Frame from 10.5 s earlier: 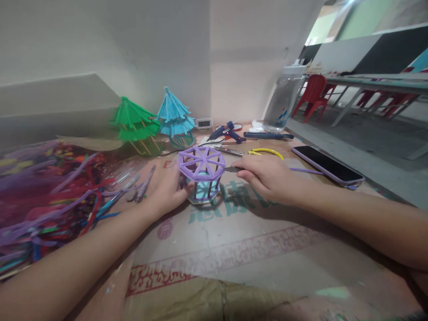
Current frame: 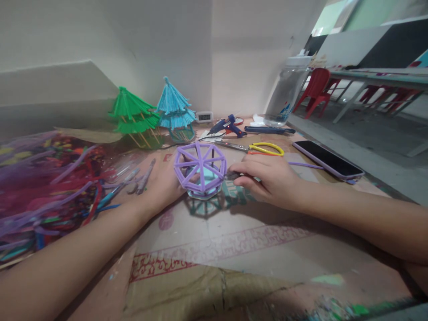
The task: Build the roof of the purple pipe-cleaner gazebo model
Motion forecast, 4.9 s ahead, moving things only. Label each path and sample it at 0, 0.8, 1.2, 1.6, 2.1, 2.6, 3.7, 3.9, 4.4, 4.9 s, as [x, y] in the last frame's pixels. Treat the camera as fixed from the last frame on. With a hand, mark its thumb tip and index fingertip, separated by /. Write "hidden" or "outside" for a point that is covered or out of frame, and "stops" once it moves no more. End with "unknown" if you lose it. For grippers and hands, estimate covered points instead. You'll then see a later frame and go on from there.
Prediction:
purple pipe-cleaner gazebo model: [201, 172] [201, 172] [201, 172] [201, 172] [188, 161] [188, 159] [188, 159] [188, 159] [194, 161] [198, 161]
small pink thread snips: [239, 177] [239, 176] [241, 173] [239, 173] [230, 179] [228, 175] [234, 161] stops
right hand: [235, 182]/[228, 175] [234, 183]/[227, 176] [236, 179]/[228, 173] [237, 180]/[229, 172] [226, 181]/[223, 180] [229, 175]/[222, 174] [234, 161]/[232, 161] stops

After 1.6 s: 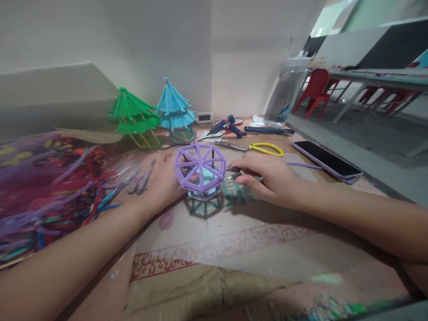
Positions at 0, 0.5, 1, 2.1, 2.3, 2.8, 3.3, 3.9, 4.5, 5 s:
purple pipe-cleaner gazebo model: [201, 172] [188, 161] [188, 159] [188, 159] [188, 159] [194, 161] [198, 162] stops
small pink thread snips: [239, 173] [230, 179] [229, 176] [233, 161] stops
left hand: [201, 174]/[201, 163] [189, 164]/[190, 156] unknown
right hand: [236, 180]/[229, 173] [226, 181]/[223, 180] [228, 175]/[221, 174] [234, 162]/[232, 162] stops

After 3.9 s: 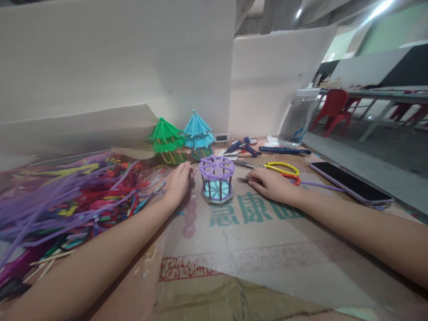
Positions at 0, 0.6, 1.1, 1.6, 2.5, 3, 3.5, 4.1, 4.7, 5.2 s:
purple pipe-cleaner gazebo model: [217, 179] [217, 179] [217, 179] [217, 179] [224, 178] [224, 178] [208, 166] [206, 164] [207, 164] [214, 171]
small pink thread snips: [249, 180] [249, 180] [249, 181] [249, 181] [258, 179] stops
left hand: [191, 165]/[193, 172] [203, 172]/[201, 176] [200, 172]/[198, 170] [200, 173]/[198, 168] [221, 193]/[216, 168] [220, 194]/[215, 168] [207, 175]/[200, 163] [206, 172]/[200, 163] [206, 173]/[200, 162] [212, 181]/[209, 168]
right hand: [249, 182]/[246, 181] [250, 182]/[247, 181] [250, 182]/[246, 181] [249, 182]/[246, 181] [244, 199]/[235, 194] [243, 193]/[241, 196] [245, 258]/[233, 264] [208, 297]/[198, 301] [262, 228]/[244, 228] [237, 182]/[249, 190]

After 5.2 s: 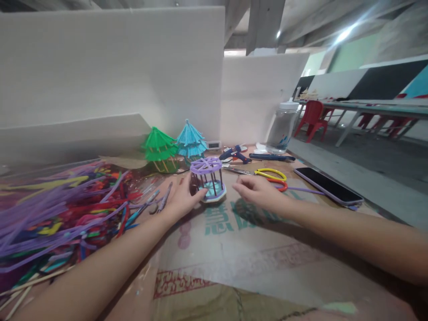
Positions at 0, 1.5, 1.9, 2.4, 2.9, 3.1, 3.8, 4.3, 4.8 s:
purple pipe-cleaner gazebo model: [208, 179] [215, 183] [214, 183] [212, 180] [211, 178] [210, 178] [214, 180] [215, 185] [215, 185]
left hand: [206, 189]/[203, 176] [211, 196]/[209, 176] [210, 195]/[207, 175] [210, 195]/[207, 173] [208, 194]/[204, 169] [208, 194]/[205, 172] [210, 196]/[206, 173] [212, 196]/[208, 176] [215, 203]/[208, 176]
right hand: [230, 190]/[242, 197] [226, 197]/[225, 196] [229, 192]/[226, 194] [263, 295]/[284, 302] [239, 187]/[244, 193] [241, 191]/[242, 193] [237, 186]/[231, 179] [234, 193]/[228, 188] [234, 193]/[229, 190]

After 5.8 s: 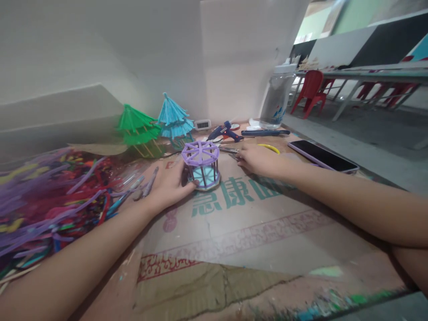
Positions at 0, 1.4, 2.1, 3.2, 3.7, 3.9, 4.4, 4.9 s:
purple pipe-cleaner gazebo model: [202, 165] [204, 166] [213, 178] [216, 182] [212, 176] [203, 170] [191, 182] [200, 173]
small pink thread snips: [242, 160] hidden [232, 150] [231, 157] [234, 152] [232, 152] stops
left hand: [196, 180]/[197, 158] [198, 182]/[197, 160] [200, 184]/[198, 156] [201, 186]/[201, 155] [199, 183]/[199, 156] [199, 180]/[202, 161] [189, 189]/[197, 166] [197, 190]/[202, 163]
right hand: [238, 162]/[241, 164] [241, 178]/[239, 179] [235, 148]/[223, 141] [234, 158]/[224, 152] [236, 150]/[225, 144] [233, 151]/[225, 146] [233, 153]/[224, 146] [234, 154]/[225, 148]

